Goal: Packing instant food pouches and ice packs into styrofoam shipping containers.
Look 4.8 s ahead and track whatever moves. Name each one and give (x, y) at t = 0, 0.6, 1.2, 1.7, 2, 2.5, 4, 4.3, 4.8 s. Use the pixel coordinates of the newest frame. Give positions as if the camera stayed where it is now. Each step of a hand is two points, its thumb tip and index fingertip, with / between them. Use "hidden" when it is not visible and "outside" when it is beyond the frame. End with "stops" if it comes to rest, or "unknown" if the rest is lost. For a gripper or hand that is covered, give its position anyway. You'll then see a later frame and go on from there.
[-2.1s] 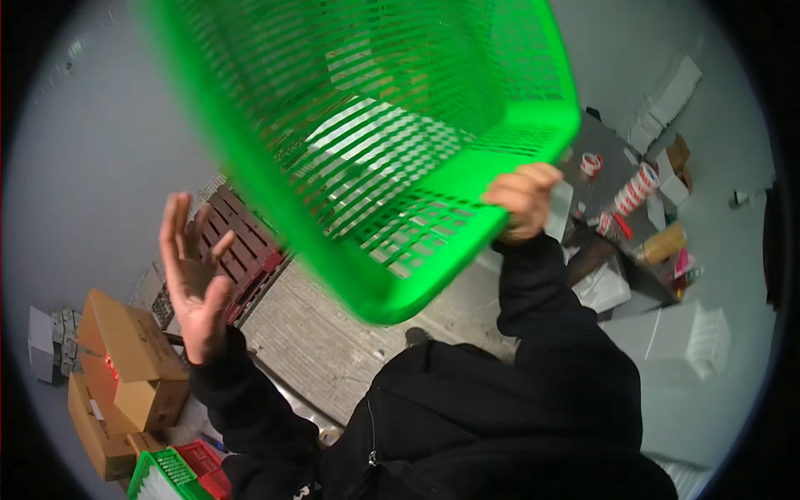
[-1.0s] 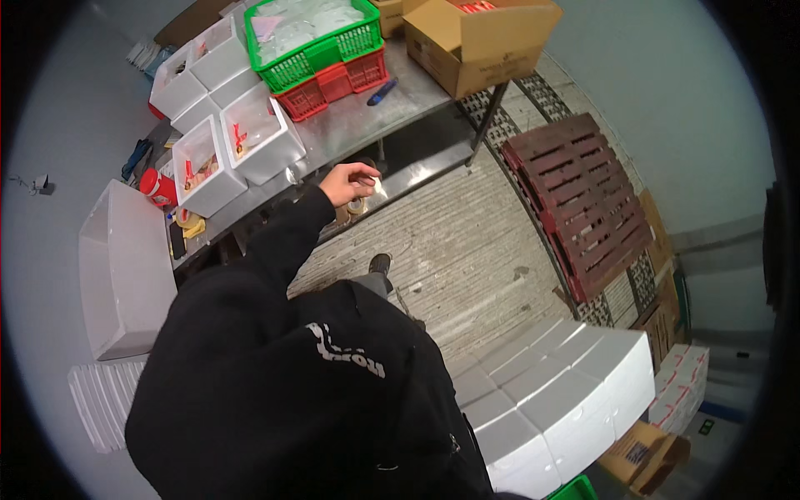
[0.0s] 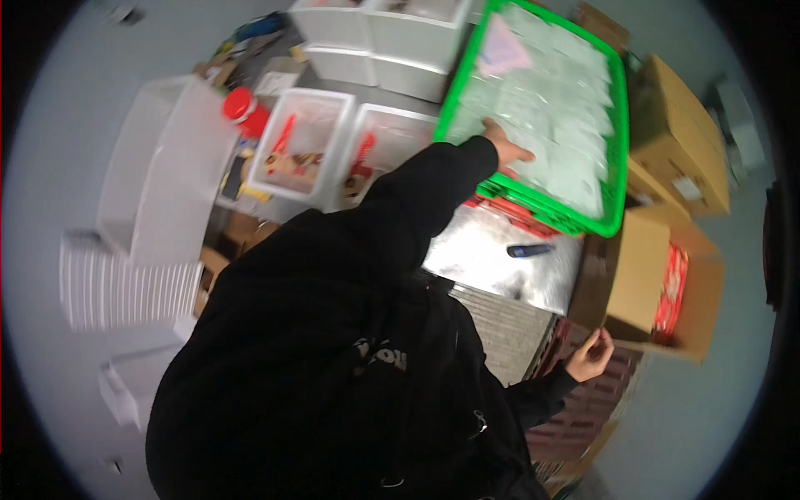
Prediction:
clear ice pack: (478, 125) (281, 167) (295, 177) stops
small brown sauce packet: hidden hidden hidden hidden hidden (154, 144) (288, 130) stops
left hand: (528, 152)/(481, 122) (291, 164)/(291, 132) (163, 168)/(164, 168) (200, 187)/(197, 182) (183, 174)/(183, 171) (156, 145)/(157, 144) (184, 131)/(185, 132) (191, 133)/(189, 135) (218, 108)/(224, 105)
right hand: (598, 331)/(601, 329) (438, 170)/(442, 152) (304, 183)/(301, 141) (369, 160)/(393, 133) (399, 196)/(428, 176) (395, 205)/(414, 179) (354, 160)/(364, 147) (374, 182)/(387, 168) (454, 212)/(467, 207)

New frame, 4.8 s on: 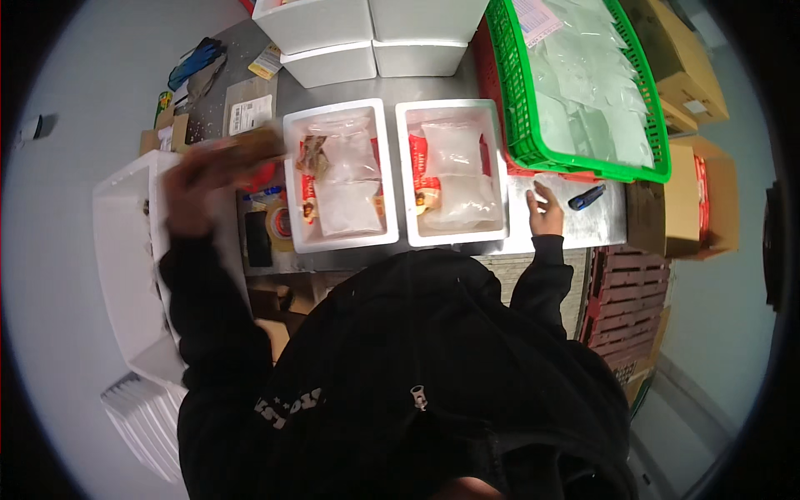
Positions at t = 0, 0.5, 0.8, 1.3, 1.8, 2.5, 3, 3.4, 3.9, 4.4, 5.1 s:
small white styrofoam box: (340, 175) (334, 176) (334, 175) (233, 149) outside outside stops
small white styrofoam box: (451, 172) (443, 171) (440, 172) (394, 144) outside outside stops
small brown sauce packet: (254, 147) (456, 176) (456, 176) (456, 176) (456, 176) hidden hidden hidden hidden hidden hidden
left hand: (219, 168)/(225, 160) (403, 181)/(371, 165) (404, 187)/(374, 172) (331, 158)/(297, 131) outside (339, 229)/(337, 232) (427, 380)/(431, 371) outside outside outside outside
right hand: (525, 192)/(533, 182) (474, 212)/(491, 174) (475, 211)/(474, 188) (464, 205)/(456, 155) outside (387, 109)/(374, 89) (416, 284)/(409, 282) (363, 429)/(358, 427) (419, 499)/(415, 494) outside outside

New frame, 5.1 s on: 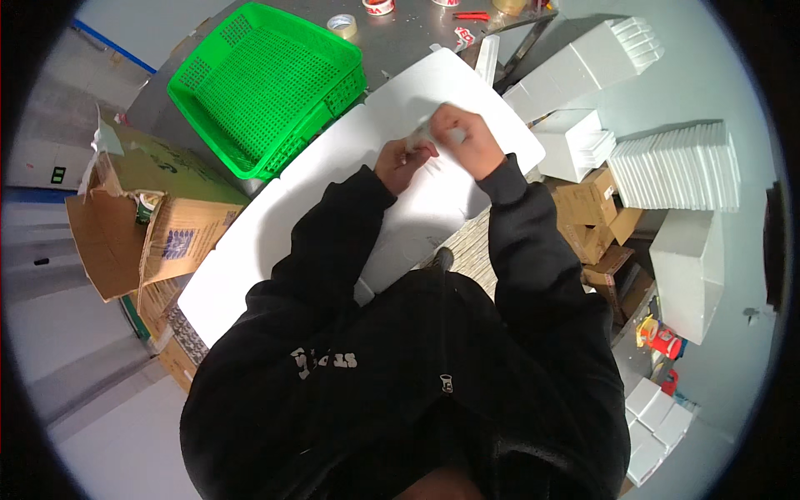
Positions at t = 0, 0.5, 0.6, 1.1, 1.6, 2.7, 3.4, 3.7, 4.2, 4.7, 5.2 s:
strip of clear packing tape: (422, 137) (186, 347) (170, 354) hidden hidden hidden hidden hidden hidden hidden hidden
small white styrofoam box: (456, 131) (456, 131) (456, 131) (456, 131) (480, 106) (582, 322) (605, 407) (601, 418) stops
small white styrofoam box: (250, 262) (250, 262) (250, 262) (250, 262) (250, 262) (598, 136) (654, 380) (636, 373) (632, 424) stops
left hand: (431, 158)/(430, 148) (149, 369)/(155, 371) (136, 419)/(144, 420) (114, 387)/(99, 383) (271, 114)/(271, 112) (585, 17)/(561, 18) (640, 354)/(647, 358) (619, 355)/(621, 364) (606, 477)/(599, 470) outside (498, 496)/(505, 494)
right hand: (439, 125)/(437, 121) (423, 163)/(437, 114) (426, 159)/(439, 111) (528, 140)/(542, 136) (563, 141)/(547, 134) (575, 404)/(579, 391) (599, 392)/(603, 391) (595, 430)/(597, 437) outside (427, 497)/(423, 487) outside

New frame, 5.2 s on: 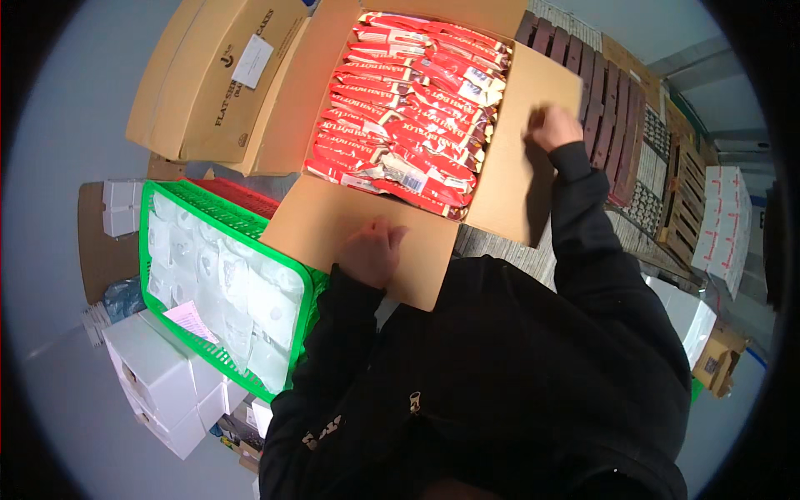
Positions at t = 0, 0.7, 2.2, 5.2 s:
open cardboard box of red pouches: (410, 115) (398, 138) stops
red instant food pouch: hidden (440, 39) (384, 103) (317, 397)
left hand: (405, 234)/(385, 237) (402, 220)/(389, 224) (266, 260)/(269, 232) (340, 384)/(337, 384)
right hand: (519, 117)/(534, 122) (473, 65)/(471, 57) (400, 243)/(329, 211) (268, 178)/(259, 160)

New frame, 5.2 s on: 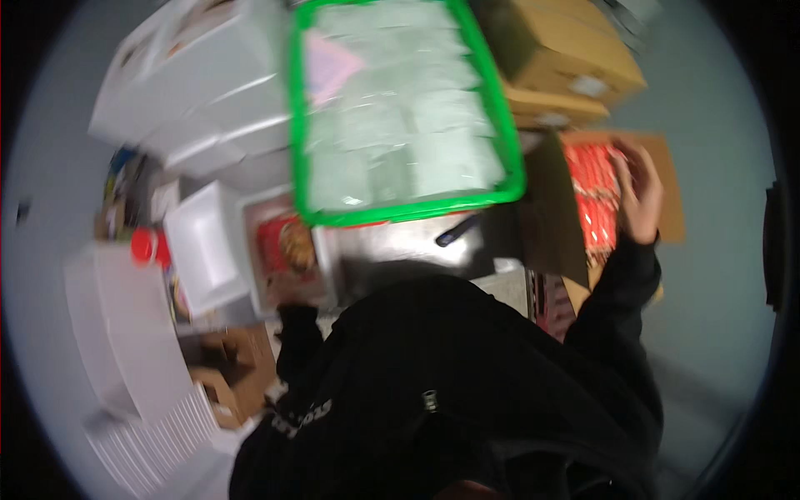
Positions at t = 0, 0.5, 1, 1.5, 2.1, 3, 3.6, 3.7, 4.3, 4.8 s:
red instant food pouch: hidden (598, 223) (598, 223) (602, 217) (495, 226) (215, 255) (212, 263) (206, 267) stops
clear ice pack: hidden hidden hidden hidden hidden hidden (375, 138) (375, 138) (515, 84) (546, 226)
left hand: (279, 272)/(276, 270) (249, 248)/(247, 247) (298, 251)/(294, 249) (335, 244)/(331, 241) (478, 262)/(467, 295) (210, 270)/(211, 258) (219, 255)/(197, 261) (202, 229)/(187, 230) (388, 97)/(374, 89) (435, 89)/(386, 59)
right hand: (620, 155)/(618, 143) (586, 220)/(600, 220) (587, 224)/(611, 205) (595, 229)/(613, 216) (569, 274)/(569, 210) (420, 126)/(417, 105) (422, 157)/(419, 116) (393, 165)/(383, 119) (555, 97)/(522, 80) (580, 242)/(560, 206)

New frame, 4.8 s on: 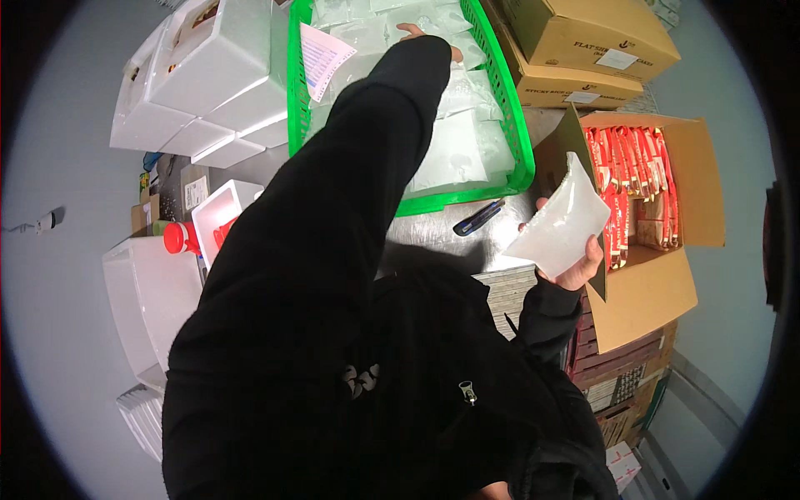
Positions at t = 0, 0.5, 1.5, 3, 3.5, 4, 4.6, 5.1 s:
clear ice pack: (562, 222) (511, 262) (330, 249) hidden hidden hidden hidden hidden
clear ice pack: (431, 44) (289, 103) (327, 175) hidden hidden hidden hidden hidden
clear ice pack: hidden hidden hidden (433, 72) (421, 75) (529, 22) (452, 163) (372, 260)
clear ice pack: hidden hidden hidden (450, 82) (450, 82) (450, 82) (447, 83) (476, 83)
left hand: (469, 71)/(420, 39) (266, 115)/(300, 90) (317, 179)/(319, 171) (384, 118)/(406, 73) (387, 104)/(392, 100) (405, 103)/(422, 71) (425, 60)/(427, 57) (432, 80)/(427, 69)
right hand: (597, 246)/(584, 204) (505, 305)/(520, 245) (313, 257)/(320, 235) (435, 82)/(453, 72) (429, 65)/(439, 60) (533, 27)/outside (499, 172)/(475, 139) (391, 267)/(406, 224)

